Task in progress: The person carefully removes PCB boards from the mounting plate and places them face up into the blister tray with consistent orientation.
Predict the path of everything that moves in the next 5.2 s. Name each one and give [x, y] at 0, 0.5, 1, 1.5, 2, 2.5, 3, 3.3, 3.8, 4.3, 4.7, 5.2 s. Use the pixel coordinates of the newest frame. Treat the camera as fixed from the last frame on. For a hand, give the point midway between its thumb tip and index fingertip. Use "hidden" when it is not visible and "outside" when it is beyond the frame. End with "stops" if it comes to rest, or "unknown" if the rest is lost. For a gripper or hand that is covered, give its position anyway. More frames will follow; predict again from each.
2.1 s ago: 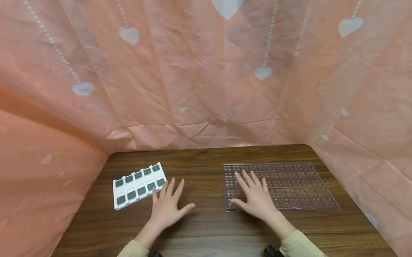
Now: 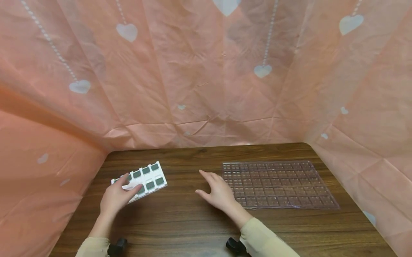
white mounting plate: [139, 185] [139, 185] [139, 185] [139, 185] [139, 185] [139, 185] [143, 186] [147, 187] [153, 188] [160, 190] [164, 191] [169, 192]
square green PCB board: [154, 167] [154, 167] [154, 167] [154, 167] [154, 167] [154, 167] [159, 168] [165, 170] [172, 173] [178, 175] [182, 177] [187, 177]
square green PCB board: [160, 181] [160, 181] [160, 181] [160, 181] [160, 181] [159, 181] [163, 184] [168, 187] [174, 190] [180, 193] [184, 194] [189, 196]
left hand: [139, 179] [125, 180] [118, 181] [115, 185] [117, 188] [118, 188] [122, 188] [127, 187] [134, 188] [140, 189] [143, 190] [149, 190]
right hand: [202, 180] [196, 176] [194, 172] [191, 169] [188, 167] [188, 167] [185, 170] [185, 174] [184, 177] [187, 180] [191, 181] [198, 183]

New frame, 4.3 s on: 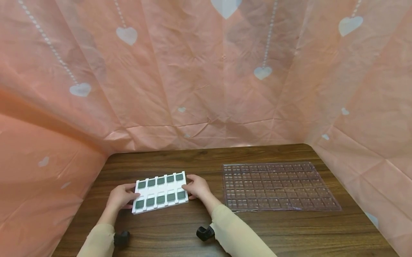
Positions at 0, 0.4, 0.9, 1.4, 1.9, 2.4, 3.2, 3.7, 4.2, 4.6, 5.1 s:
white mounting plate: [160, 192] [164, 193] [169, 194] [176, 193] [182, 192] [186, 192] [191, 190] stops
square green PCB board: [179, 177] [183, 179] [188, 179] [194, 179] [201, 178] [205, 179] [210, 177] stops
square green PCB board: [181, 196] [185, 197] [190, 198] [196, 198] [203, 198] [207, 198] [212, 196] stops
left hand: [140, 191] [144, 192] [149, 193] [156, 191] [163, 189] [167, 189] [172, 185] [174, 185] [173, 185] [173, 183] [173, 178]
right hand: [188, 182] [192, 183] [198, 185] [205, 185] [211, 185] [216, 186] [221, 184] [222, 184] [222, 184] [220, 182] [216, 175]

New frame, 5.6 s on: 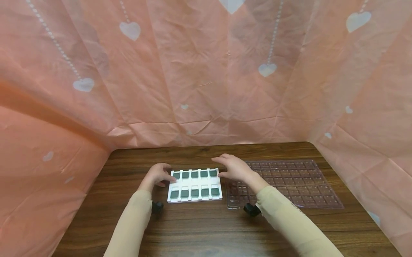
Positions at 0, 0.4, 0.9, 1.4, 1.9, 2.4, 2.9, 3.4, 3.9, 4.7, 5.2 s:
square green PCB board: [213, 173] [213, 173] [213, 173] [213, 173] [213, 173] [213, 173] [213, 173] [213, 173] [213, 173] [221, 165] [226, 161]
right hand: [219, 167] [219, 167] [217, 170] [215, 171] [215, 173] [215, 174] [215, 174] [215, 174] [216, 173] [224, 165] [229, 162]

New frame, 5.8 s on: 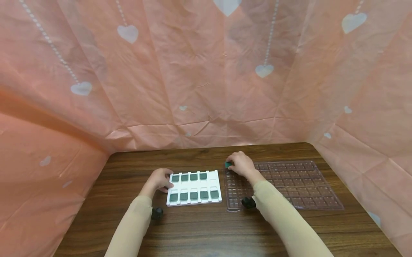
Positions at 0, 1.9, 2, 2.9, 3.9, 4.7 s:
right hand: [231, 165] [233, 165] [233, 165] [229, 167] [218, 184] [216, 192]

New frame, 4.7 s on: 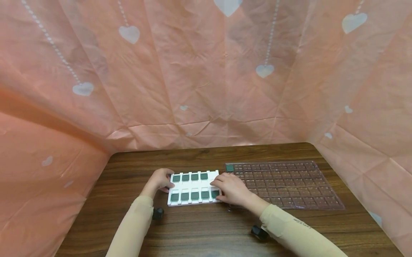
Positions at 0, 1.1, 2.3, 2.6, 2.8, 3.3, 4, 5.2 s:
square green PCB board: [216, 194] [216, 194] [215, 194] [215, 194] [215, 193] [215, 190] [219, 184] [235, 172]
right hand: [217, 191] [218, 195] [218, 194] [218, 194] [218, 194] [218, 191] [221, 185] [238, 172]

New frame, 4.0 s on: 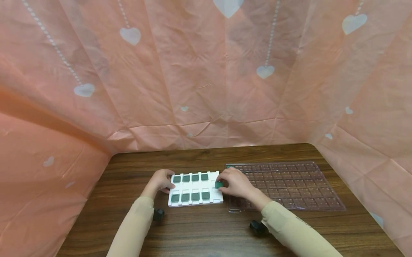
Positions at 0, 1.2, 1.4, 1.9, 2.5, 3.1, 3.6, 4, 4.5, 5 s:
square green PCB board: [220, 185] [236, 172] [237, 171] stops
right hand: [222, 186] [238, 173] [240, 171] [242, 168] [241, 166] [241, 167] [241, 167] [242, 168] [241, 168] [237, 167]

